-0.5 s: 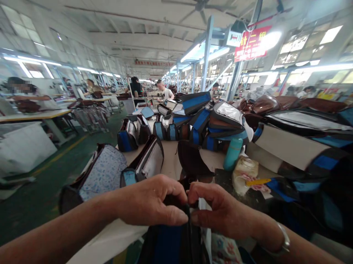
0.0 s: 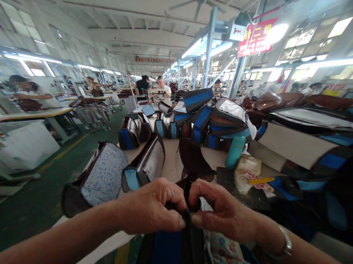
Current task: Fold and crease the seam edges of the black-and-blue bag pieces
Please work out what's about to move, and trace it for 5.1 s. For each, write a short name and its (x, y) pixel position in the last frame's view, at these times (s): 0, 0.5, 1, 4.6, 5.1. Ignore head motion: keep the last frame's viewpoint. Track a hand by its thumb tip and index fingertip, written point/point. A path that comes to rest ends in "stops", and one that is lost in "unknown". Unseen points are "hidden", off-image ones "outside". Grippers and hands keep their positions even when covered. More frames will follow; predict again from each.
black-and-blue bag with floral and grey lining: (175, 241) (178, 236) (177, 236) hidden (161, 191)
left hand: (181, 228)/(179, 229) (180, 225)/(172, 220) (177, 223)/(170, 221) unknown
right hand: (193, 224)/(195, 212) (196, 208)/(195, 216) (190, 220)/(194, 216) unknown

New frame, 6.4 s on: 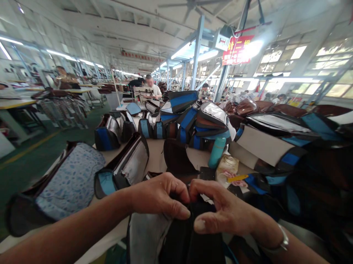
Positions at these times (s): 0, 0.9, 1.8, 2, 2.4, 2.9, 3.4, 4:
black-and-blue bag with floral and grey lining: (176, 236) (169, 233) (196, 249) (187, 246) (174, 234) (166, 246) (172, 242) (173, 239)
left hand: (190, 222)/(183, 215) (193, 203)/(184, 220) (184, 231)/(186, 237) (186, 224)/(184, 228) (163, 215)/(162, 211) (183, 229)/(175, 227) (181, 225)/(180, 228) (176, 220)/(174, 226)
right hand: (194, 231)/(195, 209) (200, 217)/(197, 225) (208, 236)/(211, 236) (208, 226)/(211, 223) (193, 220)/(192, 216) (189, 237)/(186, 208) (190, 231)/(190, 206) (191, 220)/(187, 211)

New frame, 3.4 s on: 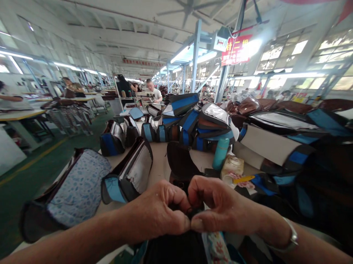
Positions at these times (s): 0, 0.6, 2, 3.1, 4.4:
black-and-blue bag with floral and grey lining: (179, 246) (180, 243) (179, 250) (183, 246) (211, 236)
left hand: (187, 228)/(186, 231) (183, 223)/(180, 230) (192, 228)/(179, 238) (182, 222)/(174, 227) (220, 217)/(212, 216)
right hand: (197, 234)/(195, 209) (197, 223)/(193, 214) (203, 233)/(195, 237) (188, 235)/(208, 229) (227, 226)/(234, 228)

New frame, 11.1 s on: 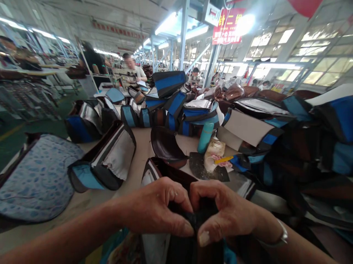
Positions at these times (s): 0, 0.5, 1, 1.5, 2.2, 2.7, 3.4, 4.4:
black, brown and blue bag with white lining: (179, 220) (182, 221) (183, 219) (183, 219) (179, 225) (193, 235) (153, 229) (157, 222)
left hand: (198, 242)/(189, 229) (193, 237)/(183, 224) (180, 217)/(183, 220) (182, 214)/(177, 217) (197, 224)/(174, 228) (183, 226)/(181, 235) (149, 200)/(158, 198) (163, 198)/(163, 201)
right hand: (202, 259)/(201, 216) (197, 226)/(199, 218) (196, 222)/(197, 212) (198, 212)/(195, 213) (203, 226)/(205, 237) (206, 227)/(206, 231) (165, 224)/(172, 206) (170, 204)/(171, 198)

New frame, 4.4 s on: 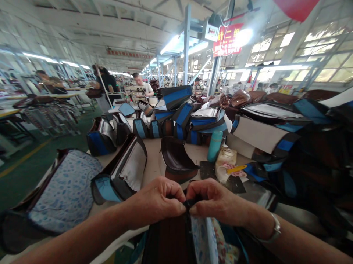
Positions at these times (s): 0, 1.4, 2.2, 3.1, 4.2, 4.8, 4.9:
black, brown and blue bag with white lining: (179, 235) (179, 237) (186, 235) (183, 239) (192, 238) (190, 245) (189, 244)
left hand: (183, 210)/(182, 214) (191, 210)/(175, 220) (185, 190)/(183, 212) (181, 188)/(164, 204) (195, 186)/(189, 201) (203, 225)/(196, 222) (199, 224)/(195, 222)
right hand: (190, 216)/(189, 210) (198, 221)/(193, 224) (197, 198)/(202, 215) unknown

